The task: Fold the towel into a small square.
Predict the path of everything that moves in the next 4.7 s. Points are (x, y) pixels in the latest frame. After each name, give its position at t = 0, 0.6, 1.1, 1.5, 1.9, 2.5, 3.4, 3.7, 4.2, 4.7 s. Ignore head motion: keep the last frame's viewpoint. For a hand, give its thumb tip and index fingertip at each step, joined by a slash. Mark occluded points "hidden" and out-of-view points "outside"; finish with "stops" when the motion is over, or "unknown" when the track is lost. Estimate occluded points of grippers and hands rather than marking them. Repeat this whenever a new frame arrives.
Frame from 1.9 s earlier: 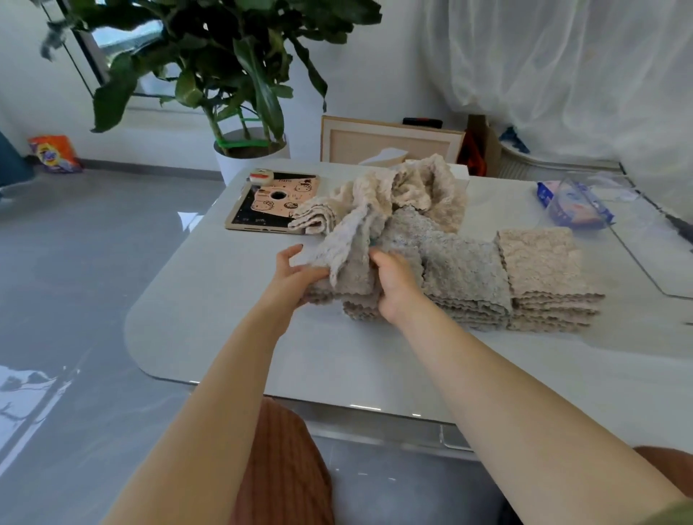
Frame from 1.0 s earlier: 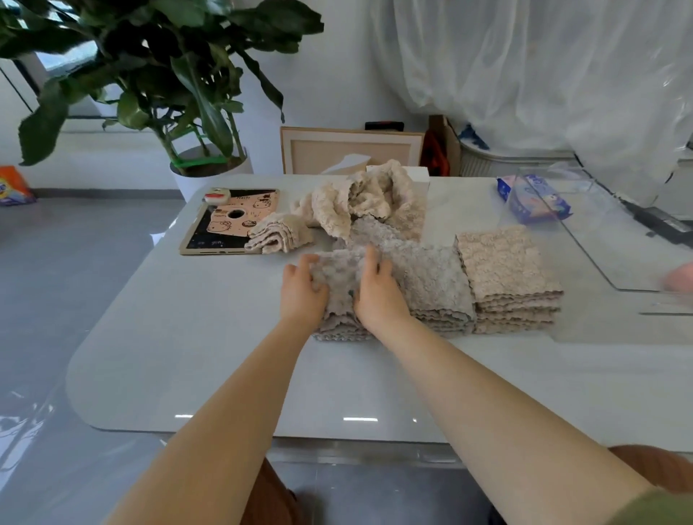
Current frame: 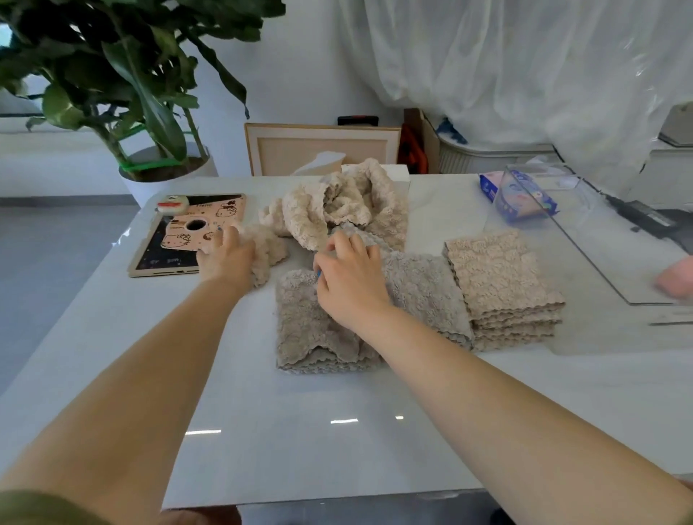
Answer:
beige textured towel: (258, 249) (216, 308) (376, 373) (503, 426) (514, 412) (572, 412) (619, 522) stops
beige textured towel: (302, 214) (302, 214) (302, 214) (302, 214) (302, 214) (302, 214) (298, 216) (293, 215) (321, 196) (371, 192)
left hand: (236, 272)/(248, 248) (208, 271)/(227, 264) (344, 332)/(369, 336) (461, 380)/(469, 390) (462, 409)/(453, 370) (514, 401)/(497, 359) (323, 256)/(313, 241) (315, 243)/(290, 235) (328, 169)/(337, 169) (370, 122)/(402, 126)
right hand: (324, 271)/(321, 266) (246, 287)/(262, 254) (379, 320)/(385, 309) (503, 368)/(524, 362) (510, 409)/(505, 369) (560, 405)/(550, 365) (422, 268)/(406, 261) (409, 255)/(392, 251) (394, 264)/(381, 238) (413, 254)/(412, 226)

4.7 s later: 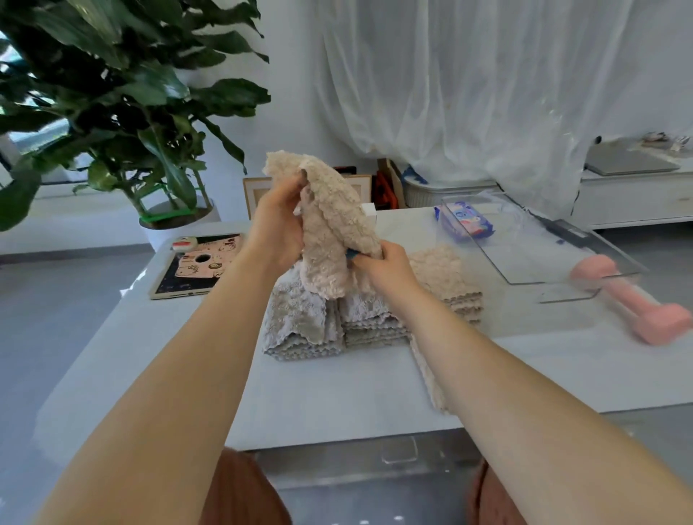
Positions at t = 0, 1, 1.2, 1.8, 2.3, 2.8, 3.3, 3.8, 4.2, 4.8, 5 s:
beige textured towel: (327, 220) (358, 342) (374, 341) (367, 351) (362, 349) (370, 349) (380, 355) (344, 401) (338, 401) (334, 394) (328, 395)
left hand: (306, 175)/(326, 176) (286, 319)/(302, 312) (342, 302)/(336, 311) (305, 340)/(311, 334) (300, 344)/(273, 332) (293, 330)/(299, 323) (286, 380)/(291, 384) (262, 380)/(269, 402) (269, 396)/(259, 398) (255, 374)/(236, 362) (254, 380)/(231, 368)
right hand: (349, 255)/(351, 239) (386, 298)/(382, 308) (393, 283)/(387, 297) (426, 331)/(443, 316) (441, 311)/(427, 298) (465, 324)/(450, 312) (463, 319)/(452, 303) (410, 383)/(428, 359) (405, 380)/(413, 380) (403, 373)/(398, 347) (392, 379)/(390, 351)

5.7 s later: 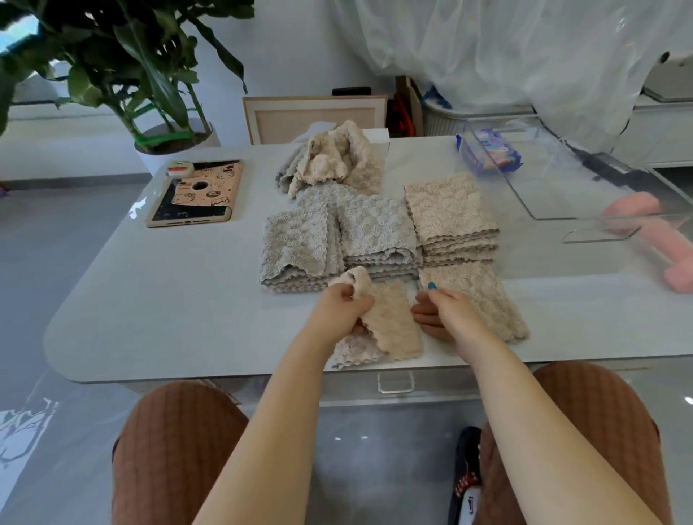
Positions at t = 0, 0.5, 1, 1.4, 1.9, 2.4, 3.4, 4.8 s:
beige textured towel: (377, 317) (382, 311) (395, 313) (519, 277) (527, 288) (520, 293) (532, 323) (532, 323)
beige textured towel: (360, 156) (360, 156) (360, 156) (360, 156) (360, 156) (360, 156) (361, 155) (397, 134)
left hand: (370, 299)/(364, 301) (330, 289)/(325, 295) (375, 302)/(373, 299) (457, 264)/(437, 265) (455, 285)/(453, 273) (479, 300)/(444, 271) (375, 174)/(366, 165) (356, 31)/(392, 69)
right hand: (427, 291)/(414, 300) (409, 314)/(420, 318) (408, 307)/(422, 289) (512, 268)/(523, 256) (511, 298)/(496, 289) (510, 279)/(494, 266) (433, 224)/(429, 214) (415, 149)/(413, 145)

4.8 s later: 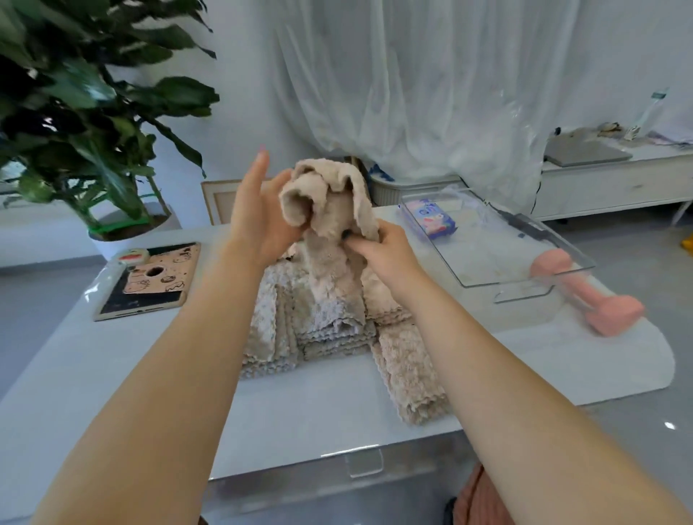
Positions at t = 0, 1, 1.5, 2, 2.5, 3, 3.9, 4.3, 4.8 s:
beige textured towel: (330, 222) (319, 394) (319, 396) (302, 420) (277, 404) (291, 406) (284, 417) (289, 417) (292, 419)
left hand: (277, 153)/(316, 174) (308, 354)/(300, 343) (236, 381)/(240, 362) (199, 409)/(197, 387) (179, 408)/(168, 396) (192, 404)/(180, 412) (222, 410)/(178, 392) (207, 410)/(196, 429) (223, 438)/(203, 465)
right hand: (344, 239)/(342, 235) (321, 369)/(329, 381) (388, 345)/(377, 352) (381, 366)/(388, 359) (359, 350)/(359, 342) (375, 343)/(372, 334) (357, 396)/(353, 347) (362, 378)/(365, 370) (358, 403)/(372, 374)

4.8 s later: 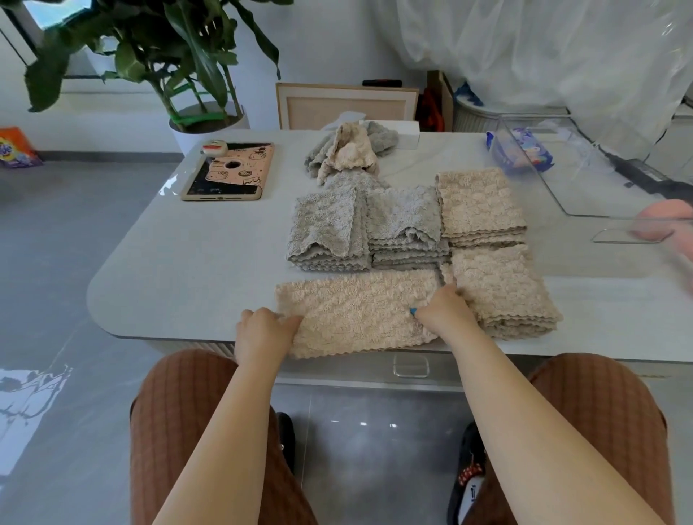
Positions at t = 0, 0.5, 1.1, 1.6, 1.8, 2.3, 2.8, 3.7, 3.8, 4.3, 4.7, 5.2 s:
beige textured towel: (358, 312) (346, 310) (325, 300) (328, 312) (327, 311) (335, 310) (343, 306) (330, 312) (331, 313) (339, 310) (378, 300) (405, 296)
left hand: (298, 313)/(279, 330) (305, 305)/(283, 298) (281, 290)/(289, 310) (287, 289)/(294, 299) (293, 306)/(293, 315) (316, 277)/(297, 305) (323, 285)/(323, 278) (307, 299)/(301, 275) (310, 300)/(305, 276) (310, 283)/(304, 273) (381, 258)/(371, 229) (389, 320)/(385, 292)
right hand: (421, 312)/(437, 290) (382, 285)/(377, 275) (297, 325)/(298, 297) (363, 296)/(361, 265) (360, 295)/(356, 262) (358, 273)/(355, 261) (356, 271)/(364, 278) (348, 305)/(347, 275) (350, 311)/(350, 278) (342, 355)/(359, 281) (401, 291)/(401, 289) (448, 280)/(468, 282)

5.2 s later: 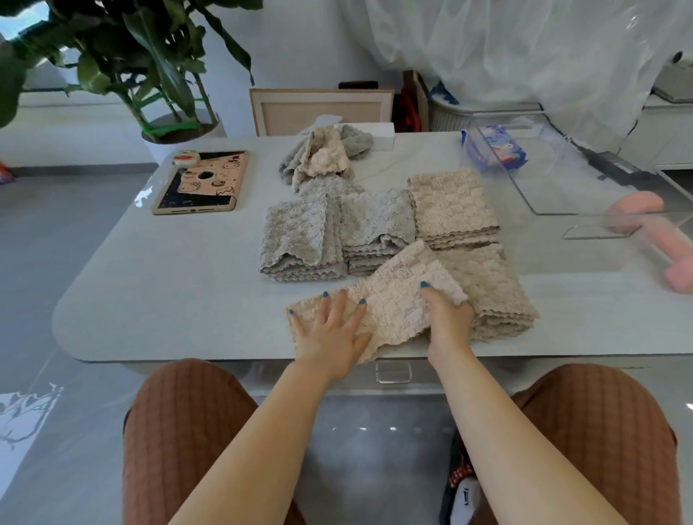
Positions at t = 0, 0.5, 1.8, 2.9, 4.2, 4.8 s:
beige textured towel: (381, 303) (375, 307) (325, 322) (329, 320) (481, 271) (471, 287)
left hand: (366, 329)/(362, 299) (386, 319)/(372, 289) (275, 343)/(293, 355) (289, 295)/(289, 286) (457, 258)/(455, 228) (448, 282)/(437, 254)
right hand: (422, 285)/(443, 286) (403, 278)/(404, 284) (296, 325)/(294, 314) (357, 286)/(359, 265) (513, 260)/(496, 235) (499, 279)/(484, 253)

